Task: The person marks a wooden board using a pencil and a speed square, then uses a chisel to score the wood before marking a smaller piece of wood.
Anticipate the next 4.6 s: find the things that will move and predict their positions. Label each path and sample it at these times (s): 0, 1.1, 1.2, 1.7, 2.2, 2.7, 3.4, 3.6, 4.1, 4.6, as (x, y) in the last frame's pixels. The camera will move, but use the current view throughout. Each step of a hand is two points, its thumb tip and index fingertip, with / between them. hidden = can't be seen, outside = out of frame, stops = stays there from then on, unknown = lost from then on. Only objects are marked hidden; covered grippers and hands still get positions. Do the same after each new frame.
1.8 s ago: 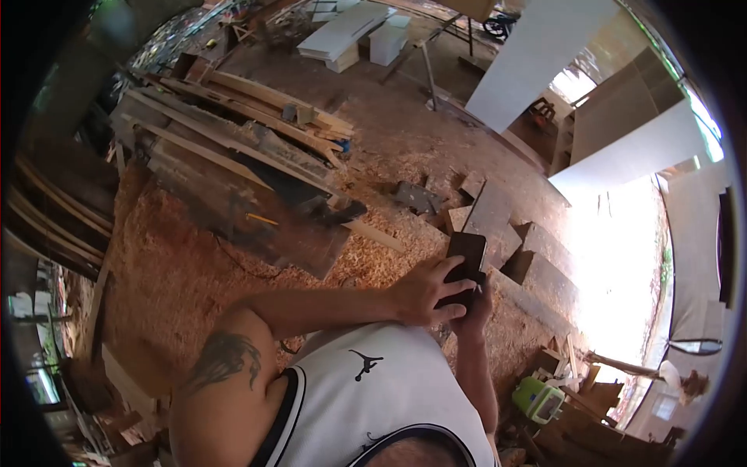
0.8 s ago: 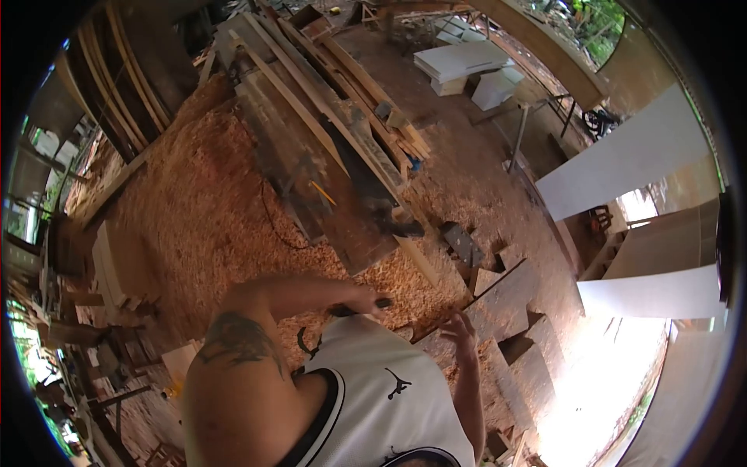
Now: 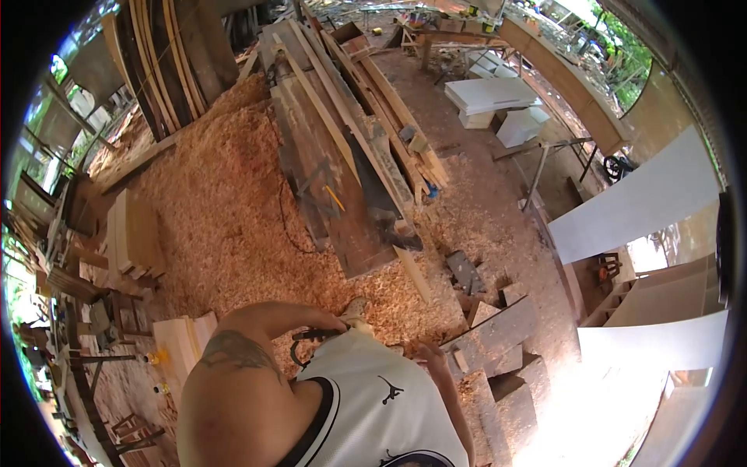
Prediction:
yellow pencil: (335, 198) (335, 198) (335, 198) (335, 198) (335, 198) (335, 198) (332, 202) (317, 182) (284, 179) (253, 177)
metal triangular speed square: (320, 189) (320, 189) (320, 189) (320, 189) (320, 189) (320, 189) (320, 189) (322, 180) (312, 192) (284, 185)
dark hand saw: (377, 195) (377, 195) (377, 195) (377, 195) (377, 195) (377, 195) (378, 190) (379, 201) (347, 224) (346, 218)
left hand: (346, 332)/(343, 334) (351, 336)/(346, 333) (354, 332)/(348, 331) (343, 325)/(343, 328) (323, 286)/(323, 292) (329, 201)/(326, 204) (330, 188)/(323, 191) (321, 182)/(315, 182) (296, 194)/(293, 199) (259, 175)/(256, 179)
right hand: (418, 346)/(415, 344) (384, 334)/(381, 336) (391, 333)/(388, 337) (424, 343)/(419, 345) (410, 312)/(412, 315) (384, 236)/(399, 222) (379, 236)/(399, 227) (378, 250)/(395, 239) (350, 259)/(369, 249) (385, 240)/(393, 233)

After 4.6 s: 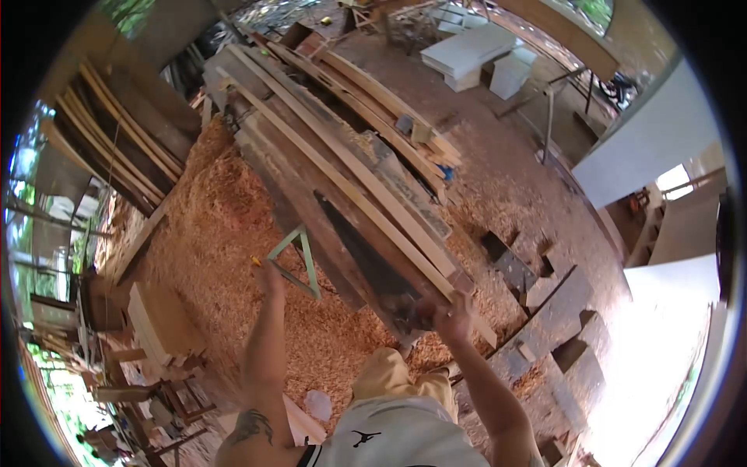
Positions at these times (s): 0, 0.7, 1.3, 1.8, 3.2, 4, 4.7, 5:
yellow pencil: (257, 262) (299, 281) (387, 308) (517, 359) (427, 238) (476, 301) (432, 272) (411, 258)
metal triangular speed square: (295, 259) (313, 302) (397, 319) (541, 344) (496, 350) (492, 353) hidden hidden
long pale wooden strip: (333, 174) (336, 180) (387, 222) (461, 286) (379, 203) (393, 225) (393, 225) (369, 205)
long pale wooden strip: (343, 160) (343, 160) (343, 160) (343, 160) (344, 165) (380, 199) (405, 221) (383, 193)
left hand: (263, 259)/(261, 261) (305, 275)/(297, 273) (405, 312)/(404, 302) (527, 368)/(524, 366) (417, 237)/(424, 233) (469, 301)/(474, 293) (487, 318)/(487, 308) (417, 263)/(399, 250)
right hand: (440, 309)/(446, 297) (475, 331)/(483, 321) (491, 365)/(495, 360) (522, 404)/(535, 390) (496, 343)/(494, 344) (490, 346)/(489, 347) (515, 361)/(510, 359) (515, 355)/(506, 356)

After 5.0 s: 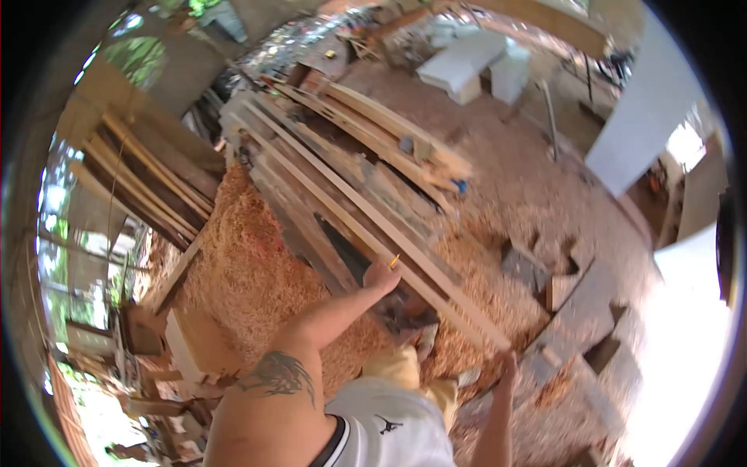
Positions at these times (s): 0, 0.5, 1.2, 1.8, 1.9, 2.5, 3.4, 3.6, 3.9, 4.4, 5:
yellow pencil: (394, 262) (389, 249) (341, 201) (460, 297) (465, 298) (502, 342) (470, 355) (498, 388) (507, 373) (512, 363) (515, 358)
metal triangular speed square: hidden hidden hidden (523, 354) (526, 357) (535, 339) (508, 294) (494, 288) (485, 308) (488, 313) (492, 311)
long pale wooden strip: (344, 216) (342, 217) (325, 189) stops
long pale wooden strip: (364, 205) (364, 210) (368, 213) (408, 244) (410, 246) (401, 239) (401, 239) (401, 239) (401, 239) (401, 239) (412, 249)
left hand: (399, 265)/(383, 255) (397, 256)/(372, 253) (344, 204)/(336, 200) (454, 305)/(464, 291) (462, 306)/(470, 293) (514, 356)/(511, 346) (487, 291)/(488, 293) (469, 281)/(471, 285) (464, 309)/(463, 305) (467, 322)/(462, 304) (476, 332)/(493, 318)
right hand: (513, 352)/(505, 354) (515, 346)/(512, 348) (514, 344)/(512, 346) (515, 349)/(510, 350) (516, 354)/(514, 354) (504, 362)/(520, 344) (471, 382)/(469, 376) (480, 399)/(474, 395) (493, 376)/(487, 369) (496, 358)/(493, 355) (501, 357)/(496, 356)

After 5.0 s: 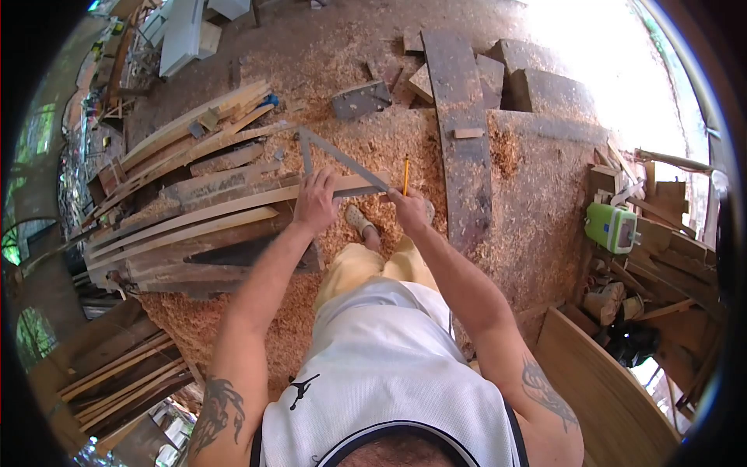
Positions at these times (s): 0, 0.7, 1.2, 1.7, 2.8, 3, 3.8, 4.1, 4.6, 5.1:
yellow pencil: (406, 177) (403, 177) (391, 174) (381, 167) (378, 196) (375, 208) (362, 204) (363, 199) (348, 225) (348, 241)
metal triangular speed square: (333, 170) (333, 170) (317, 179) (256, 286) (199, 286) (189, 295) (205, 282) (206, 279) (199, 289) (202, 285)
long pale wooden strip: (232, 207) (232, 206) (201, 218) (202, 219) (182, 271) (186, 256) (166, 268) (164, 267) (159, 279) (152, 289)
left hand: (340, 199)/(338, 175) (340, 197)/(370, 181) (344, 206)/(337, 193) (288, 297)/(278, 297) (208, 279)/(204, 279) (194, 274)/(188, 272) (195, 269)/(206, 258) (195, 269)/(203, 259) (184, 279)/(199, 268) (186, 277)/(202, 269)
right hand: (391, 190)/(388, 193) (390, 189)/(387, 189) (380, 189)/(376, 194) (377, 187)/(379, 167) (361, 218)/(366, 230) (357, 234)/(360, 247) (347, 234)/(349, 248) (348, 230)/(347, 238) (355, 220)/(328, 265) (351, 236)/(333, 276)

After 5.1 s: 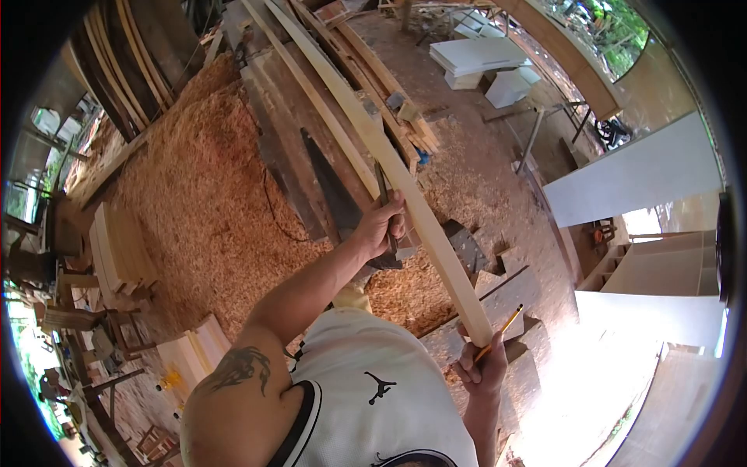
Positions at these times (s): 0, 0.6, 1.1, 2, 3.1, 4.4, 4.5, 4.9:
yellow pencil: (501, 332) (511, 328) (507, 328) (467, 309) (448, 333) (476, 353) (480, 356) (457, 343)
metal triangular speed square: (385, 205) (384, 203) (388, 207) (385, 232) (448, 278) (461, 296) (447, 296) (436, 283)
long pale wooden strip: (384, 152) (385, 149) (388, 153) (388, 173) (399, 191) stops
left hand: (398, 192)/(398, 203) (409, 200)/(404, 200) (409, 202)/(403, 204) (395, 242)/(385, 244) (431, 304)/(441, 308) (466, 273)/(463, 278) (462, 267)/(456, 273) (459, 282)/(458, 280)
right hand: (503, 332)/(464, 329) (499, 323)/(473, 329) (497, 322)/(474, 326) (459, 302)/(449, 306) (440, 327)/(433, 326) (471, 344)/(468, 339) (474, 348)/(472, 344) (450, 339)/(447, 336)

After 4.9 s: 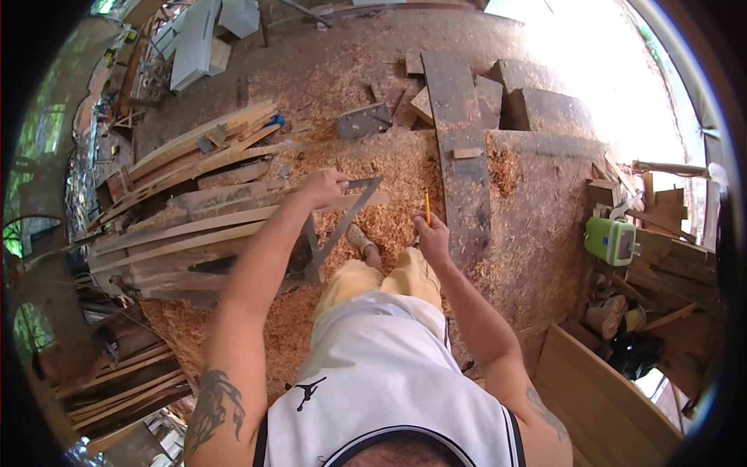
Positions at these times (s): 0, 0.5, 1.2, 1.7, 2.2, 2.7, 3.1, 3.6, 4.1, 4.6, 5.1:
yellow pencil: (427, 210) (405, 199) (406, 173) (407, 172) (407, 170) (405, 169) (406, 170) (406, 169) (402, 170) (454, 172) (437, 199)
metal triangular speed square: (337, 214) (343, 213) (344, 197) (344, 198) (342, 197) (342, 196) (336, 197) (328, 199) (324, 201) (371, 199) (382, 196)
long pale wooden strip: (237, 218) (237, 218) (247, 206) (247, 205) (250, 203) (251, 203) (252, 203) (252, 204) (251, 205) (284, 201) (297, 202)
left hand: (347, 185)/(349, 181) (353, 190)/(357, 186) (356, 179)/(355, 167) (354, 181)/(355, 167) (354, 193)/(357, 164) (354, 191)/(355, 165) (348, 194)/(350, 166) (335, 193)/(338, 168) (329, 194)/(332, 170) (378, 189)/(384, 169) (378, 188)/(388, 168)
right hand: (416, 217)/(412, 218) (395, 205)/(384, 208) (395, 180)/(385, 185) (394, 180)/(386, 184) (395, 180)/(388, 181) (397, 179)/(388, 188) (397, 179)/(389, 184) (396, 177)/(389, 183) (391, 178)/(386, 181) (443, 179)/(433, 191) (423, 200)/(419, 203)

